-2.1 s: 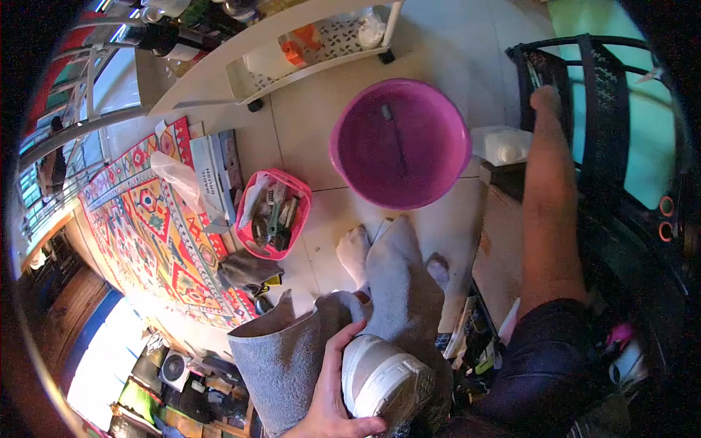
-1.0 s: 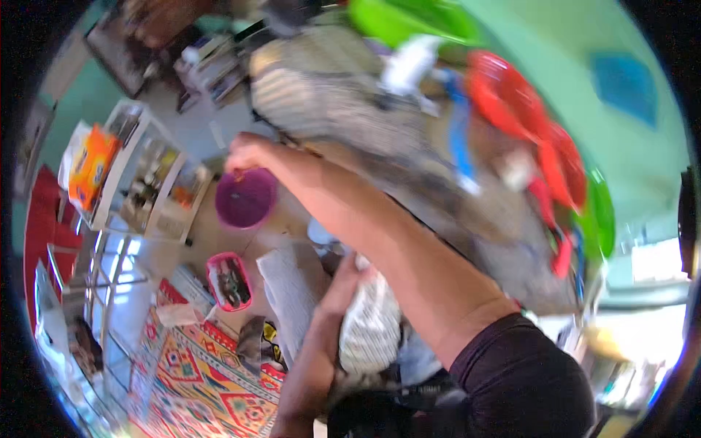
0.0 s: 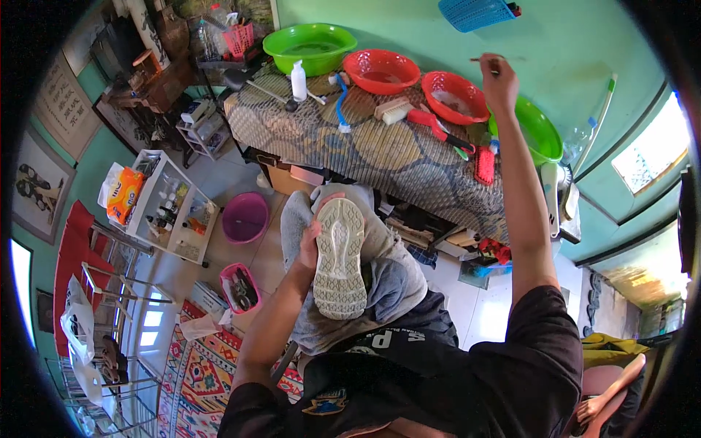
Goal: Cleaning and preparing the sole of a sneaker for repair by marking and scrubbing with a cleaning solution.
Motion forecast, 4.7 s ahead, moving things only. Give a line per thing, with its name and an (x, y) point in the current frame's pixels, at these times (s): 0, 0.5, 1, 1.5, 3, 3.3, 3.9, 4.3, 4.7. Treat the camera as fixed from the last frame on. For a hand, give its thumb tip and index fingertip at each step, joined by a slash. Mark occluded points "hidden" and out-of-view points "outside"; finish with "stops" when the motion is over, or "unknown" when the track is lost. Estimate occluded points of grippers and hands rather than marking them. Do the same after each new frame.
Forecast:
white and grey sneaker: (340, 258) (355, 266) (383, 286) (401, 310) (412, 304) (403, 315) (387, 322) (414, 333) (428, 336)
thin green-handled paintbrush: (493, 59) (508, 132) (475, 257) (470, 281) (511, 264) (497, 264) (509, 255) (510, 306) (502, 324)
left hand: (311, 220)/(342, 194) (312, 233)/(350, 192) (355, 270)/(371, 211) (391, 319)/(384, 230) (404, 307)/(395, 239) (392, 295)/(403, 228) (365, 282)/(402, 225) (376, 318)/(410, 271) (410, 338)/(425, 281)
right hand: (474, 64)/(476, 62) (483, 133)/(478, 131) (452, 265)/(454, 251) (451, 275)/(458, 272) (482, 263)/(479, 262) (482, 272)/(479, 266) (504, 263)/(488, 263) (542, 287)/(512, 306) (533, 308)/(504, 333)

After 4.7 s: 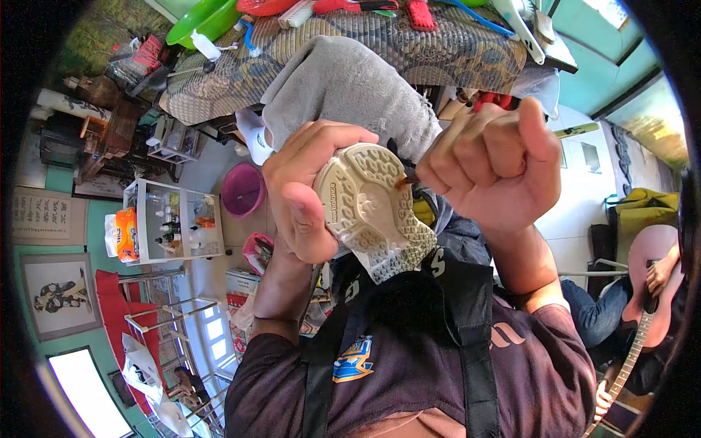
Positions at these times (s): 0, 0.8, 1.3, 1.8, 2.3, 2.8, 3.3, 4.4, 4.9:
white and grey sneaker: (375, 210) (395, 234) (375, 216) (371, 214) (366, 212) (374, 222) (368, 225) (380, 222) (379, 210)
thin green-handled paintbrush: (498, 154) (403, 174) (407, 123) (445, 105) (451, 94) (440, 86) (445, 86) (493, 101) (513, 114)
left hand: (281, 211)/(362, 142) (276, 162)/(349, 137) (253, 161)/(335, 132) (254, 143)/(330, 121) (251, 139)/(327, 117) (258, 161)/(336, 134) (243, 172)/(321, 135) (259, 160)/(342, 132) (306, 168)/(352, 148)
right hand: (533, 102)/(513, 173) (384, 152)/(404, 185) (403, 94)/(412, 150) (431, 82)/(429, 159) (437, 70)/(436, 140) (412, 67)/(424, 125) (422, 64)/(422, 130) (482, 78)/(467, 143) (520, 58)/(511, 132)

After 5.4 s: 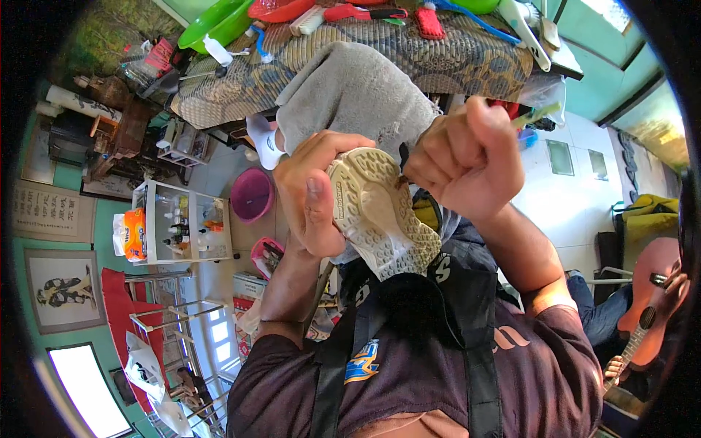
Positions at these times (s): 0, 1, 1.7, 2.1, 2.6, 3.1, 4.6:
white and grey sneaker: (381, 212) (371, 224) (381, 220) (373, 225) (389, 207) (380, 210) (345, 211)
thin green-handled paintbrush: (482, 142) (419, 152) (446, 121) (421, 135) (481, 137) (484, 154) (410, 171)
left hand: (320, 169)/(363, 154) (269, 149)/(338, 133) (273, 154)/(344, 134) (269, 146)/(342, 128) (310, 157)/(360, 142) (310, 169)/(361, 150) (267, 135)/(316, 127)
right hand: (480, 96)/(482, 163) (392, 179)/(408, 167) (406, 165)/(416, 159) (391, 177)/(404, 171) (426, 151)/(420, 152) (421, 159)/(424, 162) (381, 195)/(393, 190)

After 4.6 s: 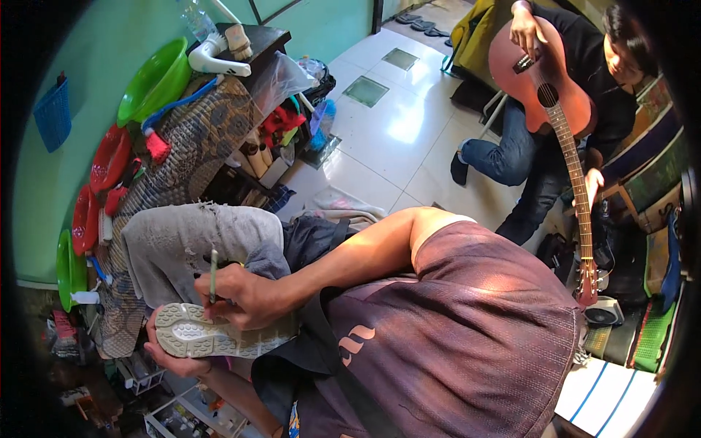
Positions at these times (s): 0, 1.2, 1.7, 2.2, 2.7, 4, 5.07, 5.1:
thin green-handled paintbrush: (212, 281) (527, 59) (565, 58) (565, 58) (548, 62) hidden (201, 199) (203, 204)
left hand: (142, 342)/(157, 308) (137, 345)/(152, 305) (137, 345)/(153, 305) (136, 344)/(153, 303) (136, 343)/(153, 303) (137, 362)/(159, 304) (143, 362)/(159, 306) (143, 365)/(158, 307)
right hand: (216, 314)/(214, 306) (520, 71)/(509, 75) (559, 59)/(561, 65) (560, 59)/(561, 64) (544, 68)/(539, 74) outside (228, 203)/(239, 223) (231, 213)/(242, 232)

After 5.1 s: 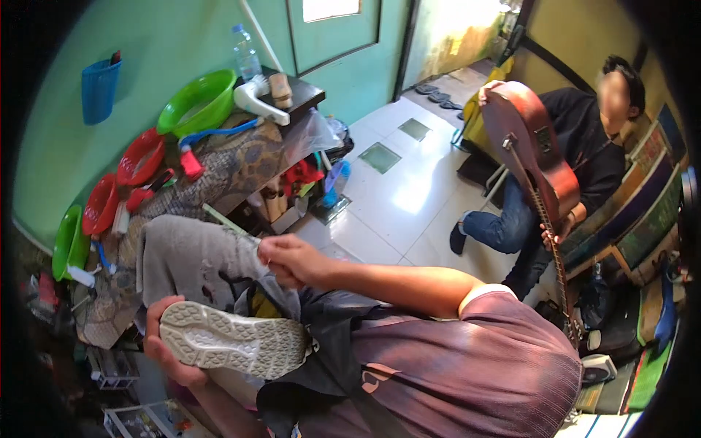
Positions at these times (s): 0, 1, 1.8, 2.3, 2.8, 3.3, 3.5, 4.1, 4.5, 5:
thin green-handled paintbrush: (234, 227) (374, 127) (373, 27) (379, 24) (388, 35) (561, 156) (559, 202) (542, 210) (540, 209) (537, 201)
left hand: (146, 347)/(173, 303) (140, 329)/(172, 290) (141, 330)/(171, 291) (142, 327)/(173, 292) (139, 328)/(167, 292) stops
right hand: (258, 241)/(264, 260) (377, 147)/(370, 150) (372, 56)/(368, 47) (373, 60)/(373, 48) (376, 59)/(379, 61) (532, 144)/(529, 143) (534, 184)/(531, 181) (531, 205)/(523, 202) (531, 203)/(522, 200) (530, 199)/(520, 195)

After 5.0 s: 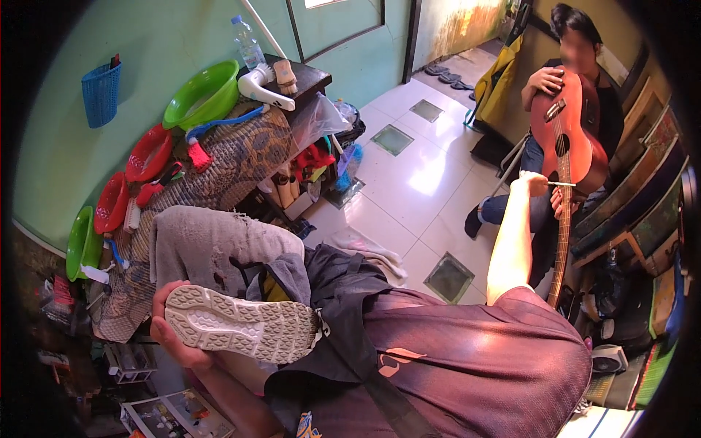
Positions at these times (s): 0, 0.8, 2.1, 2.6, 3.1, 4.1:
thin green-handled paintbrush: (552, 183) (548, 169) (556, 98) (465, 94) (436, 119) (495, 63)
right hand: (545, 180)/(535, 176) (538, 167)/(530, 170) (555, 105)/(558, 109) (473, 99)/(472, 104) (437, 123)/(432, 126) (498, 60)/(501, 53)

